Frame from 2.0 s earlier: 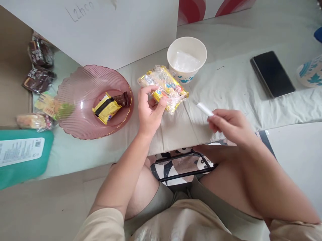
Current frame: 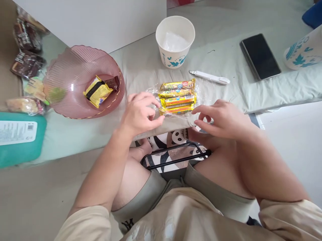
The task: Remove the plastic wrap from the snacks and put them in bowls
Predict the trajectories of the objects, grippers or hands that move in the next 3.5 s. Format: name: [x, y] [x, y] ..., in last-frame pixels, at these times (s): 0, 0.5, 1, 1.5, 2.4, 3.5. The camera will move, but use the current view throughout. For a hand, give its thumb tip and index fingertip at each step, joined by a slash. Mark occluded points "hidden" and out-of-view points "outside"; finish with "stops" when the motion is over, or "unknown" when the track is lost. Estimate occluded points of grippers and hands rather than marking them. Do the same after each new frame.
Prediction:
clear plastic wrap: [175, 107] [175, 105] [172, 98] [169, 101] [173, 105] [173, 117]
bunch of yellow snack sticks: [177, 97] [177, 97] [177, 97] [174, 103] [175, 107] [47, 74]
left hand: [162, 116]/[148, 121] [176, 109]/[177, 115] [158, 91]/[163, 82] [149, 96]/[154, 79] [152, 94]/[156, 77] [153, 91]/[160, 81]
right hand: [196, 120]/[193, 118] [195, 99]/[193, 82] [175, 109]/[170, 92] [180, 113]/[169, 88] [177, 110]/[174, 96] [86, 78]/[76, 61]

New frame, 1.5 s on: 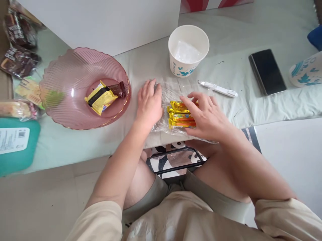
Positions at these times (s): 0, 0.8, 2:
clear plastic wrap: [176, 110] [180, 115] [180, 128]
bunch of yellow snack sticks: [183, 114] [184, 118] [50, 83]
left hand: [156, 104]/[162, 86] [158, 102]/[164, 85] [160, 99]/[168, 90]
right hand: [188, 124]/[179, 98] [185, 121]/[182, 106] [95, 89]/[85, 70]

